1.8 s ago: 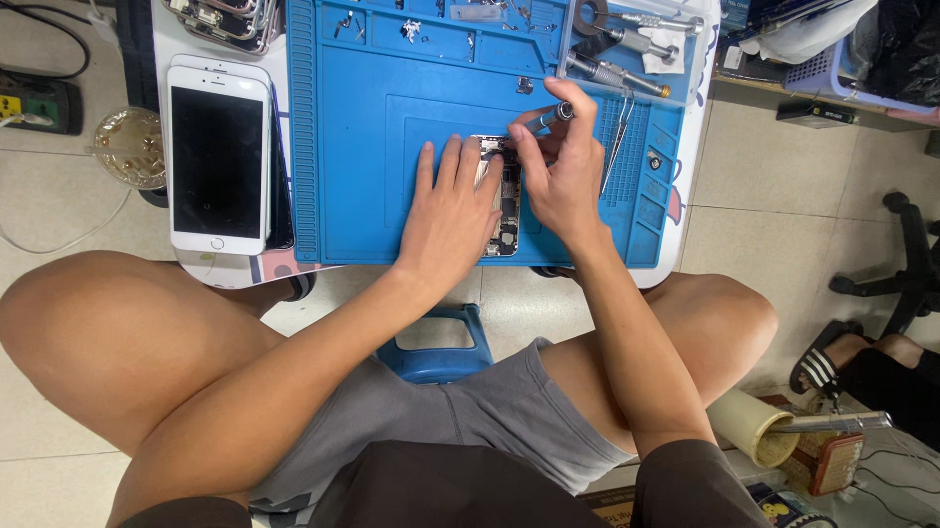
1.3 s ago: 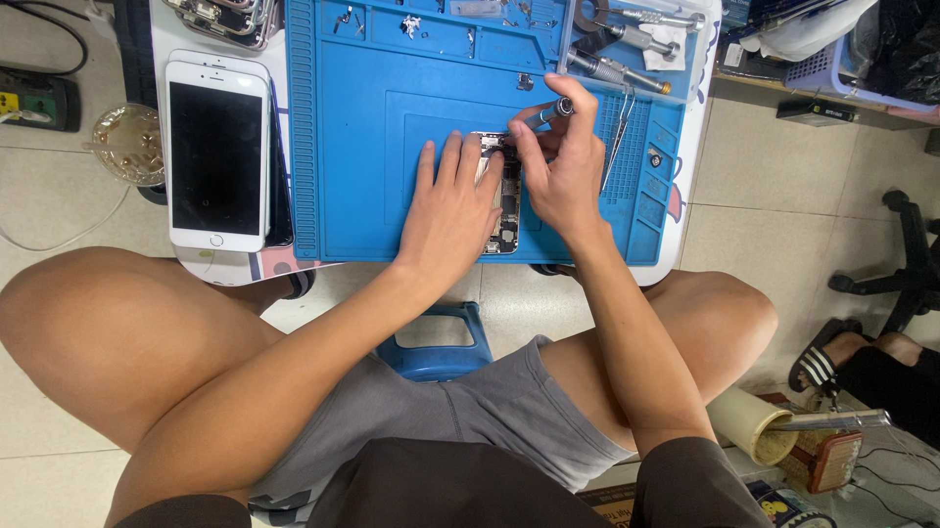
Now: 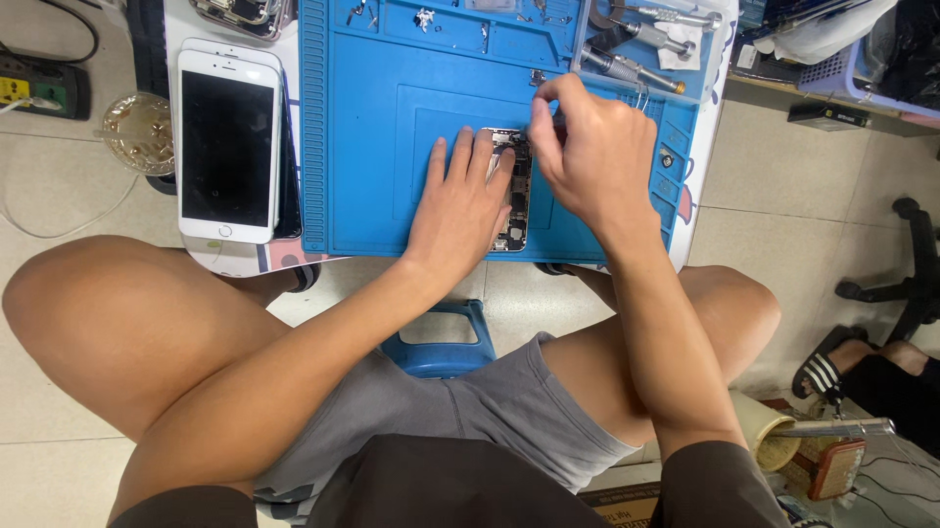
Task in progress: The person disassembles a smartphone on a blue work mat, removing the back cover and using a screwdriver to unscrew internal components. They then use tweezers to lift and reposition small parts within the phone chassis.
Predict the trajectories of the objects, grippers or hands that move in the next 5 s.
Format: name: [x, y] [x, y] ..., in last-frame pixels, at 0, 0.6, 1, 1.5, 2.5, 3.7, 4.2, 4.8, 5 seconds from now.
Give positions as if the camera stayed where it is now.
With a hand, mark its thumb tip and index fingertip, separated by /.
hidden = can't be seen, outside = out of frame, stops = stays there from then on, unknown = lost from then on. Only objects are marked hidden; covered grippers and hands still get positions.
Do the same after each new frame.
light blue precision screwdriver: [555, 123] [550, 110] [552, 109] [549, 108] [543, 118] [535, 133] [539, 129] [546, 125] [562, 114]
right hand: [537, 105]/[545, 101] [528, 105]/[531, 74] [532, 125]/[534, 102] [533, 128]/[532, 102] [531, 116]/[533, 97] [529, 140]/[536, 123] [528, 123]/[543, 114] [539, 130]/[535, 114] [551, 115]/[556, 101]

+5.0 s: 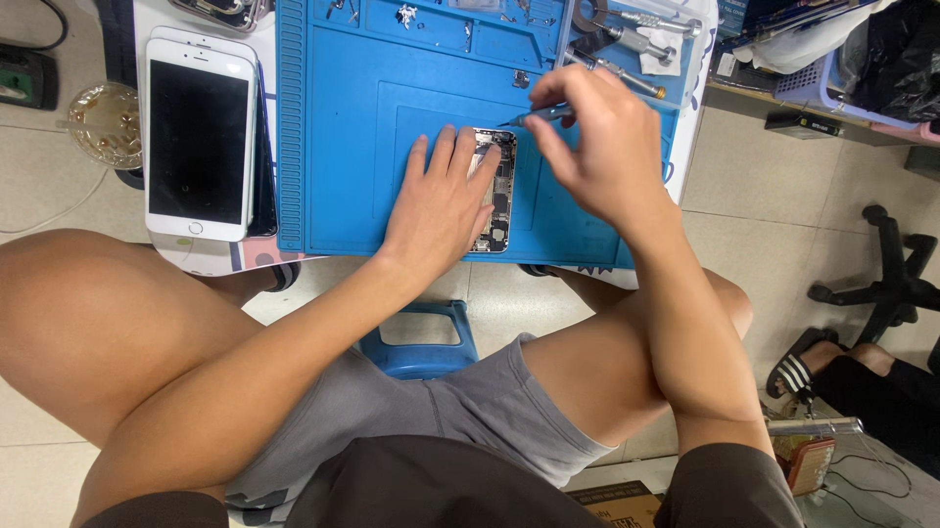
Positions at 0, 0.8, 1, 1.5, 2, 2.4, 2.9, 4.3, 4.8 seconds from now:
light blue precision screwdriver: [543, 114] [641, 51] [635, 49] [625, 56] stops
gray metal precision screwdriver: [633, 41] [633, 41] [633, 41] [648, 38] [649, 73] [584, 122] [561, 89] [535, 103] [529, 107]
right hand: [535, 116]/[539, 102] [631, 48]/[635, 43] [630, 53]/[631, 48] [654, 51]/[660, 36] [654, 83]/[656, 84] [571, 116]/[585, 116] [540, 120]/[591, 62] [515, 126]/[555, 88] [513, 121]/[548, 98]

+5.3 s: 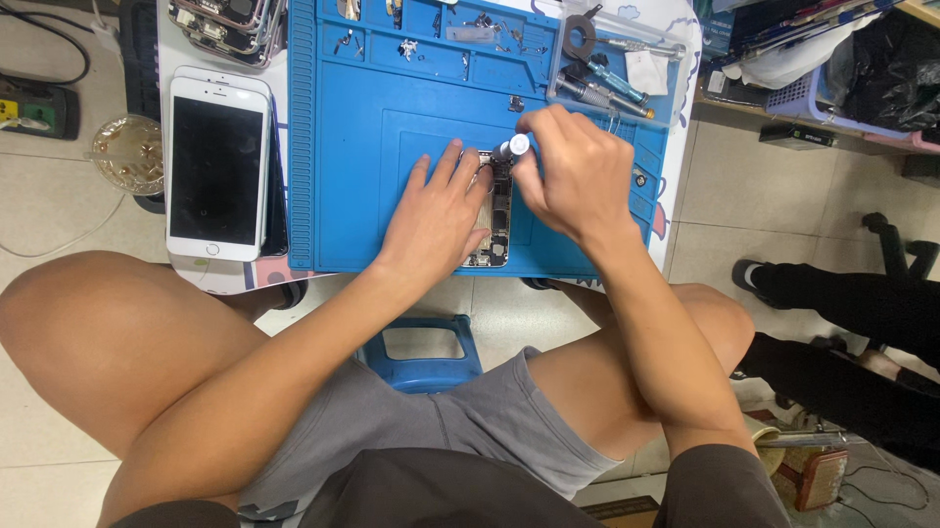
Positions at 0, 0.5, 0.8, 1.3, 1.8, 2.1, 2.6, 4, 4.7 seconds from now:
gray metal precision screwdriver: [507, 151] [483, 178] [483, 180] [493, 185] [641, 185] [639, 156] [630, 168] [596, 161] [605, 159]
left hand: [486, 235]/[487, 175] [488, 222]/[481, 185] [496, 198]/[488, 191] [486, 217]/[485, 227] [509, 204]/[524, 183] [533, 283]/[540, 231] [498, 274]/[507, 237] [521, 256]/[520, 196] [524, 256]/[522, 196]
right hand: [530, 140]/[521, 128] [496, 179]/[488, 152] [505, 173]/[501, 153] [497, 190]/[498, 169] [633, 193]/[614, 182] [622, 171]/[649, 130] [620, 166]/[641, 140] [588, 142]/[587, 184] [618, 147]/[589, 181]

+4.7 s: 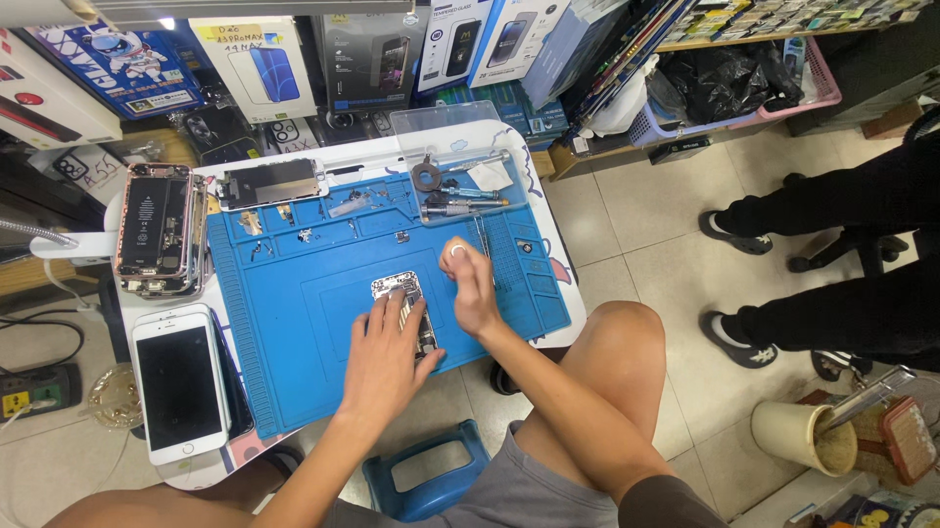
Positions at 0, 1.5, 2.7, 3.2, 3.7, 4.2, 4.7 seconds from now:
gray metal precision screwdriver: [455, 255] [473, 261] [444, 254] [424, 262] [416, 266] [418, 266] [399, 268]
right hand: [457, 244]/[455, 274] [438, 257]/[468, 279] [453, 237]/[433, 256] [401, 264]/[411, 264] [394, 268]/[404, 267] [395, 268]/[406, 266] [386, 278]/[387, 250]

